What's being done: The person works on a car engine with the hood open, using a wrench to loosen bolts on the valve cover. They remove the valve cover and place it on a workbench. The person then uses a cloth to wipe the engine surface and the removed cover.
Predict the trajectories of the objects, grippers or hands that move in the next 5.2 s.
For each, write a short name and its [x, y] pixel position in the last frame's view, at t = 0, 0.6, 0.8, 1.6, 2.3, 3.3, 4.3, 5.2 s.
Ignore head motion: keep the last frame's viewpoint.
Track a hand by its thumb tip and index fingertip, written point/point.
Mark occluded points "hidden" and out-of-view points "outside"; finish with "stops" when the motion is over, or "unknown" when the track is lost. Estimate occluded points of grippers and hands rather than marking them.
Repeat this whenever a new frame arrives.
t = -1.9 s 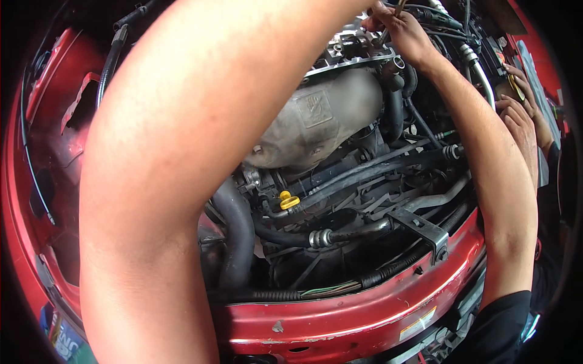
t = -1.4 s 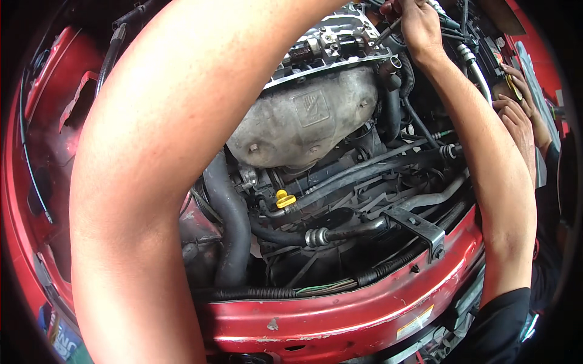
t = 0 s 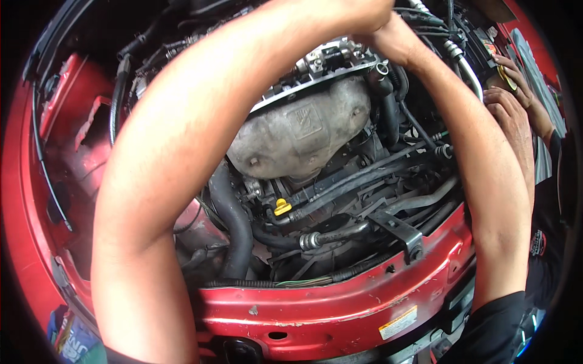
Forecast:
metal T-handle socket wrench: hidden [93, 156] [106, 181] [125, 174] hidden [117, 179] [118, 177] hidden
round brownish metal basin: [494, 11] [494, 11] [494, 11] [494, 11] [494, 11] outside hidden [465, 276]
left hand: [363, 3]/[361, 0] [63, 162]/[63, 153] [91, 193]/[85, 188] [119, 180]/[108, 178] [126, 174]/[117, 174] [106, 177]/[101, 173] [106, 173]/[100, 164] [106, 139]/[108, 130]
right hand: [354, 37]/[348, 22] [355, 55]/[369, 53] [360, 55]/[372, 50] [367, 60]/[351, 12] [271, 113]/[245, 43] outside/[481, 10] [498, 18]/[492, 19] [514, 323]/[509, 305]

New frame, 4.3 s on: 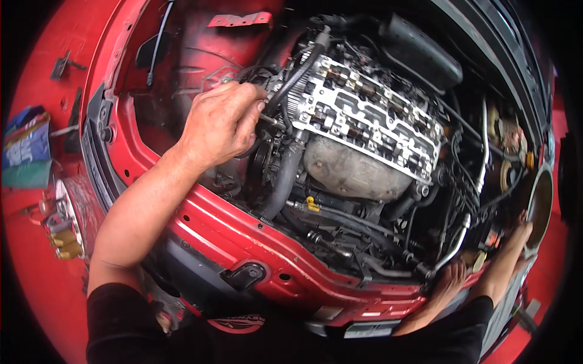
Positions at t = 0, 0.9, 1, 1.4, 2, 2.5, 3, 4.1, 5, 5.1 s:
metal T-handle socket wrench: [268, 119] hidden hidden hidden hidden hidden hidden hidden [224, 111] [224, 111]
round brownish metal basin: [539, 211] [376, 312] [348, 332] [318, 338] stops
silver camshaft bearing cap: [340, 126] [340, 126] [340, 126] [340, 126] [346, 123] [347, 126] [359, 112] [249, 351] hidden hidden
left hand: [258, 105]/[260, 95] [278, 82]/[279, 71] [281, 83]/[281, 72] [282, 88]/[279, 80] [286, 101]/[280, 98] [282, 106]/[279, 102] [281, 104]/[276, 99] [285, 104]/[283, 99] [285, 116]/[286, 112] [283, 116]/[286, 111]
right hand: [523, 229]/[519, 224] outside/[375, 358] outside outside [350, 142]/[354, 106] [346, 138]/[351, 123] [358, 127]/[369, 112] [373, 297]/[394, 285] [379, 154]/[380, 123] [381, 149]/[381, 121]

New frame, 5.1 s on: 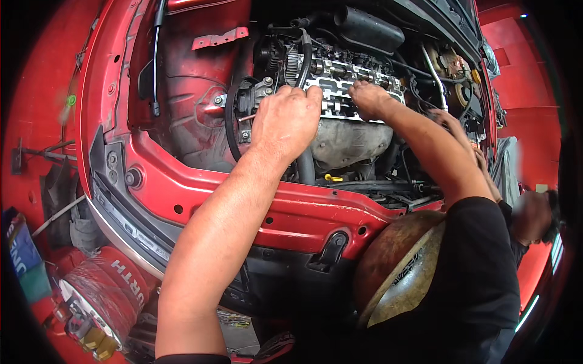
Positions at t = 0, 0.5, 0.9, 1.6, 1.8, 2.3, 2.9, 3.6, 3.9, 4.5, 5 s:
metal T-handle socket wrench: [247, 118] [243, 113] [239, 117] [231, 123] [234, 124] [237, 123] [236, 104] [227, 109] [235, 99] [189, 148] [119, 260]
round brownish metal basin: [399, 268] [399, 268] [399, 268] [399, 268] [399, 268] [399, 268] [399, 268] [399, 268] [399, 268] [399, 268] [417, 267]
silver camshaft bearing cap: [361, 107] [455, 210] [392, 290] hidden hidden hidden hidden hidden hidden hidden hidden
silver camshaft bearing cap: [401, 115] [401, 115] [401, 115] [401, 115] [394, 113] [389, 111] [418, 276] hidden hidden hidden hidden
left hand: [305, 105]/[305, 101] [300, 104]/[302, 96] [299, 101]/[300, 93] [291, 106]/[289, 96] [295, 109]/[291, 98] [293, 110]/[293, 98] [292, 99]/[290, 84] [290, 100]/[285, 90] [300, 105]/[298, 93] [320, 90]/[332, 74] [77, 247]/[77, 228]
right hand: [364, 114]/[354, 93] [463, 204]/[461, 148] [418, 314]/[419, 272] [383, 111]/[386, 90] [390, 127]/[389, 108] [391, 122]/[389, 109] [429, 301]/[438, 274] outside outside outside/[344, 352] [405, 270]/[392, 266]

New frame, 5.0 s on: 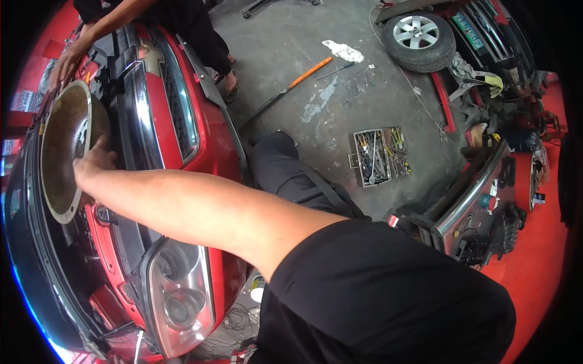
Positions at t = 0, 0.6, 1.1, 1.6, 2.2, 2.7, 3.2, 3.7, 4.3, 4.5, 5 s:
metal T-handle socket wrench: [138, 347] [199, 313] [262, 245] [305, 201] [334, 170] [338, 171] [327, 178] [331, 159] hidden hidden hidden
round brownish metal basin: [73, 150] [83, 134] [275, 54] [359, 94] [364, 83] stops
long blue-handled screwdriver: [336, 70] [336, 70] [336, 70] [336, 70] [336, 70] [338, 73] [339, 73] [333, 75] [334, 103] [328, 126] [164, 223]
left hand: [121, 357]/[115, 353] [167, 316]/[160, 308] [236, 228]/[236, 228] [303, 180]/[303, 185] [330, 193]/[332, 197] [351, 185]/[345, 188] [338, 181]/[338, 183] [373, 177]/[364, 177] [345, 146]/[328, 138] [346, 163]/[332, 156] [265, 218]/[247, 219]
right hand: [77, 161]/[106, 133] [108, 132]/[113, 128] [307, 93]/[298, 91] [362, 119]/[360, 122] [333, 95]/[334, 95] [333, 87]/[329, 84] [333, 89]/[329, 87] [325, 89]/[325, 88] [312, 35]/[313, 44] [299, 12]/[302, 26] [104, 107]/[99, 106]

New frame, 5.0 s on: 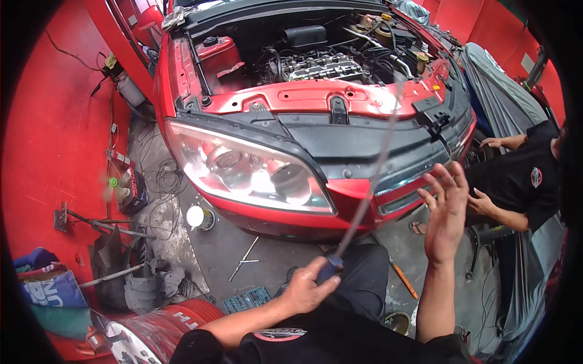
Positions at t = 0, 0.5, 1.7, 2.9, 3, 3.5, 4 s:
long blue-handled screwdriver: [363, 207] [321, 59] hidden [331, 32] [332, 31] [329, 33] hidden
left hand: [336, 278]/[334, 261] [287, 115]/[279, 119] [318, 72]/[309, 77] [314, 69]/[308, 75] [318, 71]/[311, 76] [309, 69]/[302, 73] [317, 67]/[310, 62]
right hand: [460, 184]/[452, 160] [347, 91]/[352, 86] [344, 104]/[349, 96] [347, 105]/[350, 96] stops

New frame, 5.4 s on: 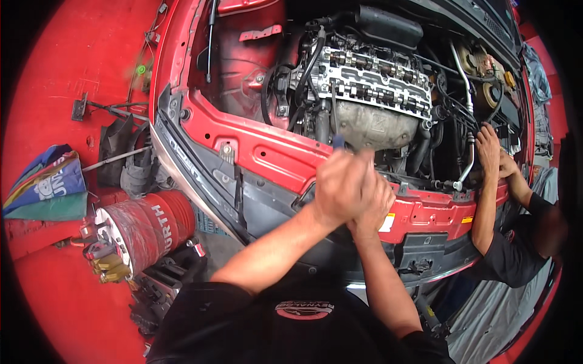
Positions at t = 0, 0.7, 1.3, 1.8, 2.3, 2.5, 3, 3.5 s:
left hand: [367, 155]/[370, 146] [332, 65]/[332, 62] [343, 110]/[343, 105] [88, 184]/[95, 182] unknown
right hand: [354, 186]/[366, 172] [352, 182]/[364, 172] [352, 182]/[366, 171] [365, 163]/[384, 151] [369, 154]/[387, 147] [363, 156]/[382, 150] [307, 227]/[334, 210] [292, 239]/[315, 233]

